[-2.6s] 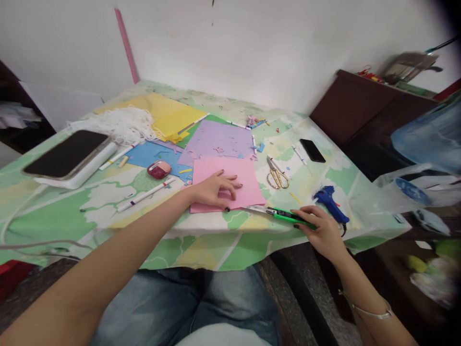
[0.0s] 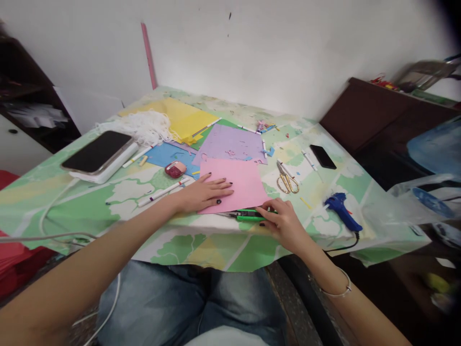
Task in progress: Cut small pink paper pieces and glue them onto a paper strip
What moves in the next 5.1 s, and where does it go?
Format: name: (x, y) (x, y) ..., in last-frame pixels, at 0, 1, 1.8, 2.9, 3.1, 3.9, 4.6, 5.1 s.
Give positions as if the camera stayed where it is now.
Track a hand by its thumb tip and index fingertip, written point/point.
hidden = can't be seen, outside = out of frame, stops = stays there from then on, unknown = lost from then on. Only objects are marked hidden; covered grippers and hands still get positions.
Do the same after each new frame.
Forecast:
green utility knife: (248, 215) (240, 216) (251, 222) (307, 184) stops
long pink paper strip: hidden hidden hidden (248, 165) (250, 166) (254, 153) stops
right hand: (265, 218)/(255, 210) (257, 219)/(248, 211) (272, 223)/(261, 214) (264, 153)/(256, 147) (261, 160)/(256, 147) (262, 160)/(261, 159) stops

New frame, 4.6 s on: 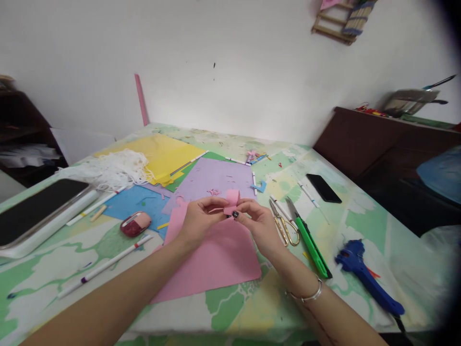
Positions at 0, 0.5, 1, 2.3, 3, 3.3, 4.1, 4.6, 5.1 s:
green utility knife: (308, 238) (308, 238) (308, 238) (308, 238) (308, 238) (308, 238) (302, 229) (280, 216) (271, 226)
long pink paper strip: (231, 202) (235, 202) (234, 203) (229, 202) (229, 203) (228, 202) (221, 199) (228, 202) (229, 202)
left hand: (233, 213)/(228, 205) (233, 214)/(232, 203) (234, 212)/(230, 200) (226, 207)/(228, 204) (227, 206)/(228, 204) (225, 206)/(226, 202) (225, 202)/(225, 190) (221, 198)/(222, 191) (224, 202)/(224, 199)
right hand: (235, 213)/(235, 214) (239, 208)/(239, 209) (238, 209)/(241, 210) (231, 213)/(232, 218) (229, 214)/(236, 219) (231, 214)/(236, 218) (305, 237)/(305, 235) (287, 232)/(279, 215) (286, 236)/(273, 218)

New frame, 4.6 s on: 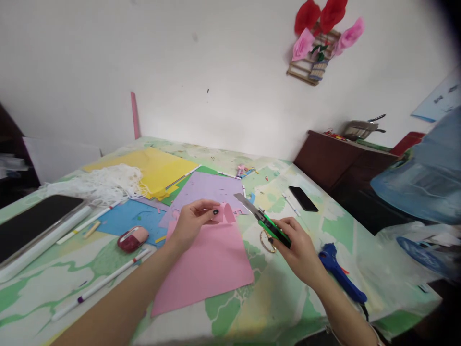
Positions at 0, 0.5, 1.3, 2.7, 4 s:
green utility knife: (268, 224) (261, 233) (250, 242) (251, 248) (268, 232)
long pink paper strip: (225, 213) (225, 213) (224, 216) (223, 216) (198, 200)
left hand: (219, 209)/(219, 204) (221, 214)/(220, 210) (221, 215)/(216, 211) (223, 218)/(213, 214) (213, 207)/(207, 209)
right hand: (275, 237)/(267, 223) (273, 241)/(262, 226) (265, 252)/(250, 235) (263, 256)/(252, 242) (279, 238)/(271, 229)

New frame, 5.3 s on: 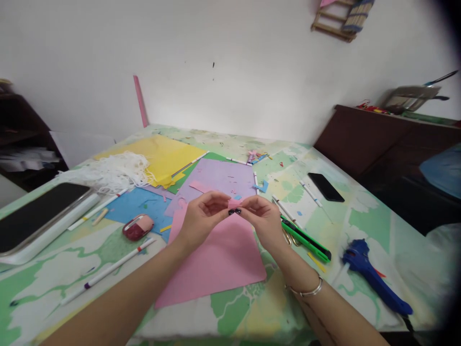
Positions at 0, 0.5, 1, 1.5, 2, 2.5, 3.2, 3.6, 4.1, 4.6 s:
green utility knife: (303, 238) (303, 238) (303, 238) (303, 238) (303, 238) (303, 238) (303, 238) (303, 238) (303, 238) (287, 228)
left hand: (235, 211)/(231, 202) (235, 209)/(231, 203) (236, 209)/(233, 208) (236, 209)/(233, 209) (236, 210)/(233, 210) (237, 212)/(236, 215) (232, 207)/(233, 213) (236, 212)/(234, 221) (238, 223)/(236, 226) (230, 204)/(228, 208)
right hand: (238, 210)/(241, 207) (239, 209)/(243, 209) (239, 208)/(244, 207) (239, 208)/(242, 206) (239, 209)/(238, 209) (239, 209)/(236, 211) (236, 210)/(235, 214) (238, 212)/(239, 216) (242, 220)/(239, 224) (271, 212)/(271, 204)

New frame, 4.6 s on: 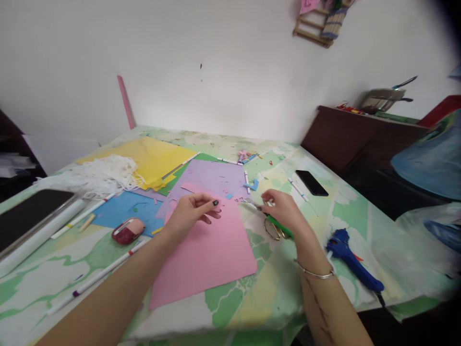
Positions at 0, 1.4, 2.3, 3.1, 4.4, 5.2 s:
green utility knife: (275, 222) (289, 220) stops
gold-handled scissors: (272, 225) (268, 219) (226, 219) stops
small folded pink paper piece: (217, 203) (208, 193) (219, 200) (220, 203) stops
left hand: (221, 203)/(219, 206) (209, 193)/(208, 193) (222, 203)/(222, 205) (223, 206)/(223, 207) (222, 206)/(221, 208) (219, 209)/(222, 209)
right hand: (261, 208)/(260, 201) (274, 224)/(274, 215) (218, 231)/(235, 224) stops

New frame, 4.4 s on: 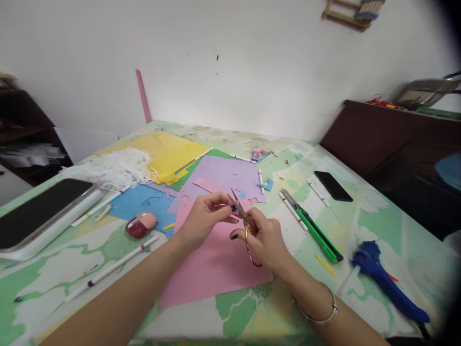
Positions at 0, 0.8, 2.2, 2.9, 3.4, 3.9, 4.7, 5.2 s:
gold-handled scissors: (247, 223) (248, 223) (249, 223) (250, 222) (251, 222) (252, 221) (265, 209) (265, 209)
small folded pink paper piece: (235, 205) (234, 207) (234, 208) (234, 209) (233, 210) (233, 209) (245, 210) (245, 209)
right hand: (231, 229)/(249, 229) (232, 231)/(248, 229) (235, 232)/(253, 230) (237, 232)/(254, 230) (237, 234)/(252, 230) (240, 232)/(255, 228) (251, 212)/(257, 213) (250, 210)/(250, 207)

